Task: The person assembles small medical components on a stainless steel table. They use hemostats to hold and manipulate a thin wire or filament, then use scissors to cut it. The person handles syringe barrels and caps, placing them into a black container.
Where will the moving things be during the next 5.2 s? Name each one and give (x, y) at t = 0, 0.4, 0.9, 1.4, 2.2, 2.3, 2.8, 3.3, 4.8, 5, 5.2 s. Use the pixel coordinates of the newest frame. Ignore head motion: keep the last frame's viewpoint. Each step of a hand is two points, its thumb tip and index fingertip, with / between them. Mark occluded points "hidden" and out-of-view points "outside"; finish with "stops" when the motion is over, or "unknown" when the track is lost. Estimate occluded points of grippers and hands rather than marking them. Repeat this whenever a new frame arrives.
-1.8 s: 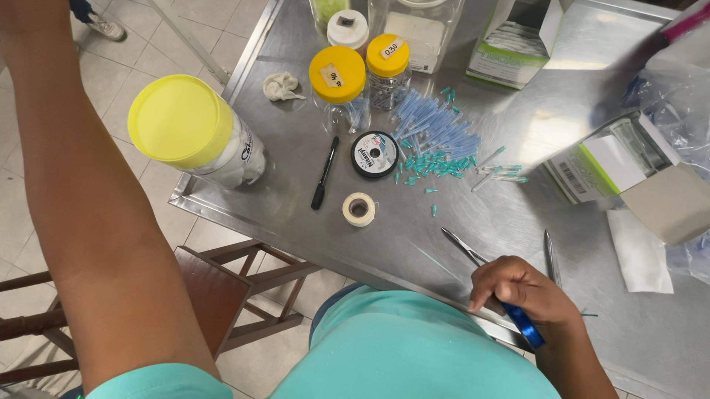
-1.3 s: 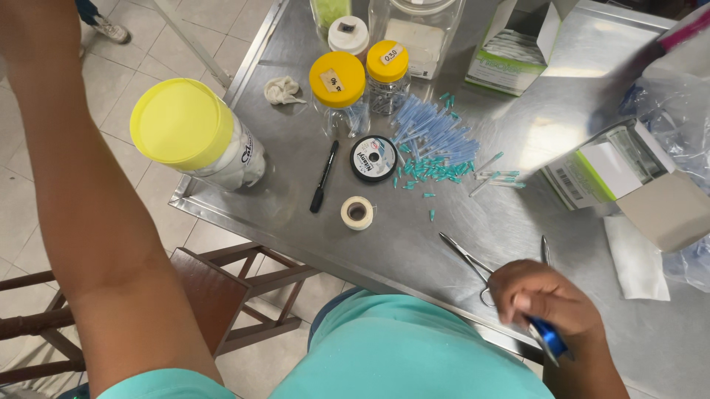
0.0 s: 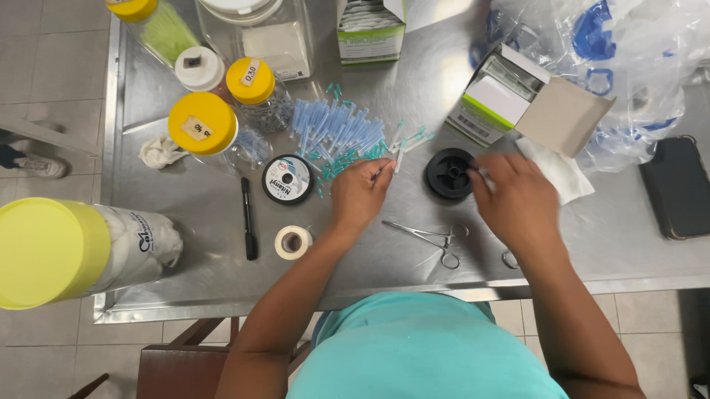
steel scissors: (508, 255) (503, 223) (496, 226) (468, 221) (415, 210) (420, 208) (455, 196) (452, 206) stops
clear needle cap: hidden hidden hidden hidden (396, 161) (396, 161) (396, 161) (396, 161) hidden (391, 165) (378, 170)
thin nylon filament: (427, 166) hidden hidden hidden (412, 177) (410, 175) (416, 185) (422, 196) (447, 142) (492, 139) (436, 153)
left hand: (392, 166)/(392, 164) (396, 165)/(392, 185) (392, 167)/(396, 170) (395, 169)/(398, 169) (402, 176)/(406, 177) (400, 171)/(403, 172) (385, 167)/(396, 173) (411, 188)/(420, 193) (400, 169)/(397, 160) (410, 166)/(421, 158) (391, 167)/(402, 160)
right hand: (471, 176)/(481, 165) (515, 252)/(519, 238) (527, 246)/(499, 222) outside/(690, 235) (428, 235)/(414, 224) (422, 240)/(419, 218) (478, 228)/(486, 221) (427, 213)/(430, 196) (490, 131)/(487, 133) (581, 115)/(581, 123) (479, 138)/(479, 140)

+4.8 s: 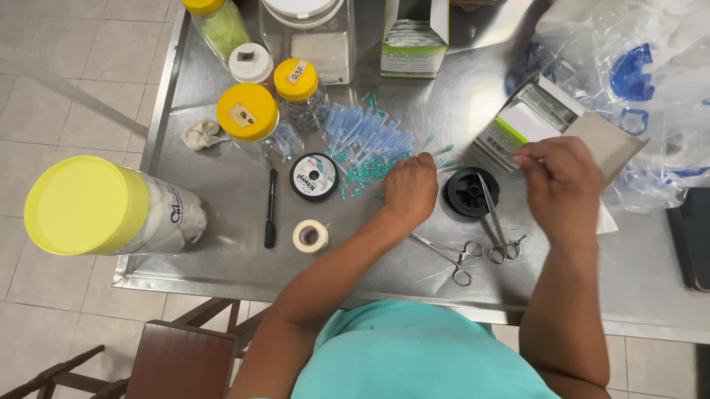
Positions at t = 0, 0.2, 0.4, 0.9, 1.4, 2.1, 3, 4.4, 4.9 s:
needle with teal hub: hidden (426, 169) (420, 170) (428, 194) (492, 167) (436, 187) (413, 184) stops
clear needle cap: hidden (421, 172) (409, 174) (415, 197) (418, 194) hidden (415, 152) stops
thin nylon filament: (477, 158) (525, 158) (467, 165) (433, 191) hidden hidden (438, 203) (433, 200) (437, 206)
left hand: (425, 180)/(423, 172) (439, 175)/(450, 169) (421, 173)/(431, 169) (424, 198)/(426, 193) (413, 196)/(412, 188) (429, 195)/(436, 173) (407, 174)/(411, 161) (404, 177)/(405, 166) (401, 178)/(401, 166)
right hand: (523, 152)/(520, 152) (619, 143)/(618, 151) (512, 155)/(512, 157) (438, 186)/(439, 182) (508, 151)/(509, 153) (441, 187)/(444, 181) (443, 204)/(446, 201) (439, 202)/(441, 197) (442, 209)/(449, 208)

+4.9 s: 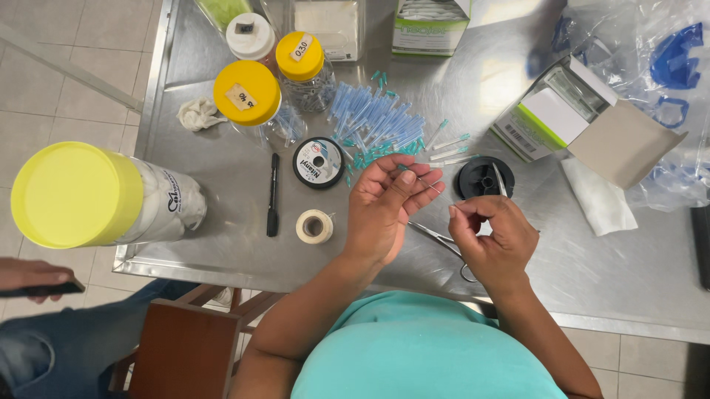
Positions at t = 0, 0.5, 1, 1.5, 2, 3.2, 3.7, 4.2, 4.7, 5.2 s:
needle with teal hub: (417, 177) (413, 179) (411, 180) (410, 183) (410, 183) (435, 188) stops
thin nylon filament: (447, 202) (445, 205) (441, 207) (439, 210) (441, 209) (434, 176) (452, 160) (472, 143) hidden hidden
left hand: (410, 172)/(411, 159) (406, 173)/(407, 158) (405, 176)/(400, 148) (406, 179)/(401, 154) (407, 181)/(400, 154) (431, 186)/(414, 148) (441, 193)/(436, 166) (432, 189)/(428, 171) stops
right hand: (453, 205)/(460, 205) (450, 208)/(461, 209) (447, 209)/(456, 211) (444, 211)/(456, 209) (448, 212)/(456, 213) (433, 176)/(435, 173) (430, 182)/(433, 179) (527, 117)/(535, 113) (426, 167)/(431, 158) (431, 170)/(437, 160)

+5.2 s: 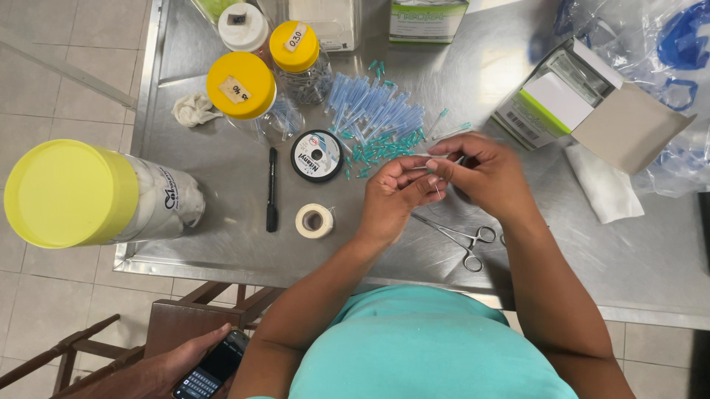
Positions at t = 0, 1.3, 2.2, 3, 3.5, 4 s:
needle with teal hub: (434, 180) (431, 178) (432, 179) (434, 180) (422, 173) (411, 156)
thin nylon filament: hidden (454, 141) (444, 152) hidden hidden hidden
left hand: (436, 177)/(428, 160) (434, 176)/(426, 160) (435, 177)/(427, 161) (437, 180)/(430, 164) (412, 163)/(407, 155) (399, 161)/(390, 154)
right hand: (432, 159)/(437, 149) (471, 126)/(475, 115) (450, 140)/(454, 129) (433, 152)/(434, 156) (451, 166)/(454, 139) (477, 261)/(470, 234)

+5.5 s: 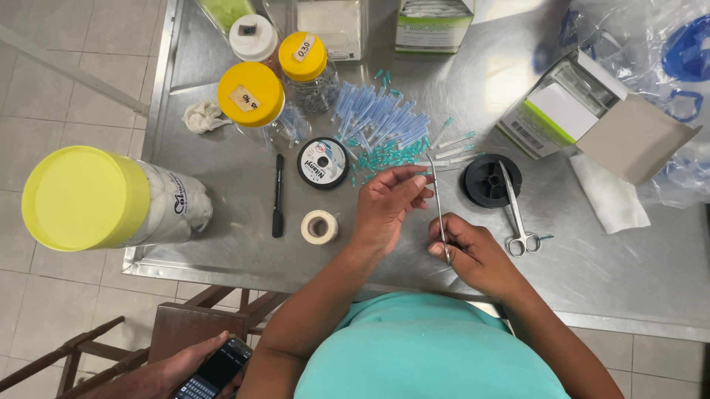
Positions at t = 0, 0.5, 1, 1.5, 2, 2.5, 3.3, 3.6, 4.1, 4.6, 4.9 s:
steel hemostat: (439, 211) (439, 208) (437, 207) (447, 214) (447, 216) (448, 215) (457, 222) stops
needle with teal hub: (427, 175) (427, 173) (425, 173) (430, 179) (431, 179) (412, 162) (397, 158) (436, 161) (426, 165) (436, 177) hidden
thin nylon filament: hidden hidden hidden hidden hidden hidden hidden (444, 162) (475, 152) (439, 177) (442, 169)
left hand: (423, 178)/(422, 168) (421, 173)/(424, 170) (421, 173)/(423, 170) (424, 178)/(430, 177) (427, 177)/(431, 173) (406, 157)/(413, 154) (394, 160)/(400, 153) (422, 164)/(427, 161) (420, 170)/(424, 168) (431, 180)/(429, 171) (413, 171)/(413, 163)
right hand: (433, 246)/(429, 240) (433, 246)/(430, 239) (432, 247)/(429, 240) (460, 253)/(437, 255) (447, 254)/(433, 246) (466, 250)/(471, 216) (492, 163)/(502, 117) (452, 166)/(456, 154) (541, 132)/(550, 139) (451, 176)/(452, 173) (467, 171)/(479, 168)

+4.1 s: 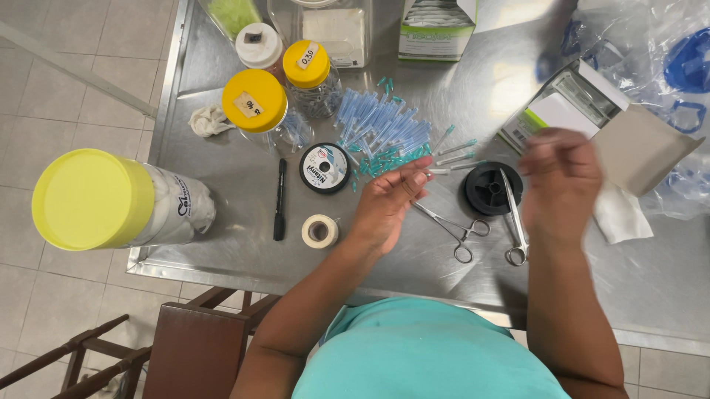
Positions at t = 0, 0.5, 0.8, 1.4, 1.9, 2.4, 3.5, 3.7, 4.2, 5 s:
needle with teal hub: (428, 173) (438, 185) hidden hidden hidden hidden hidden hidden hidden hidden
thin nylon filament: (477, 161) (441, 185) (444, 177) (452, 157) (452, 168) (443, 185) (452, 192) stops
left hand: (422, 178)/(426, 176) (433, 188)/(431, 179) (415, 178)/(415, 171) (362, 159)/(367, 146) (411, 195)/(440, 164) (435, 193)/(432, 195) (449, 203)/(447, 193) (449, 203)/(447, 195) stops
right hand: (543, 142)/(552, 149) (453, 185)/(454, 182) (468, 179)/(481, 177) (543, 154)/(545, 156) (464, 181)/(467, 176) (452, 196)/(458, 187) (455, 179)/(455, 182) (452, 182)/(454, 187) (457, 178)/(459, 184) (460, 177)/(459, 182)

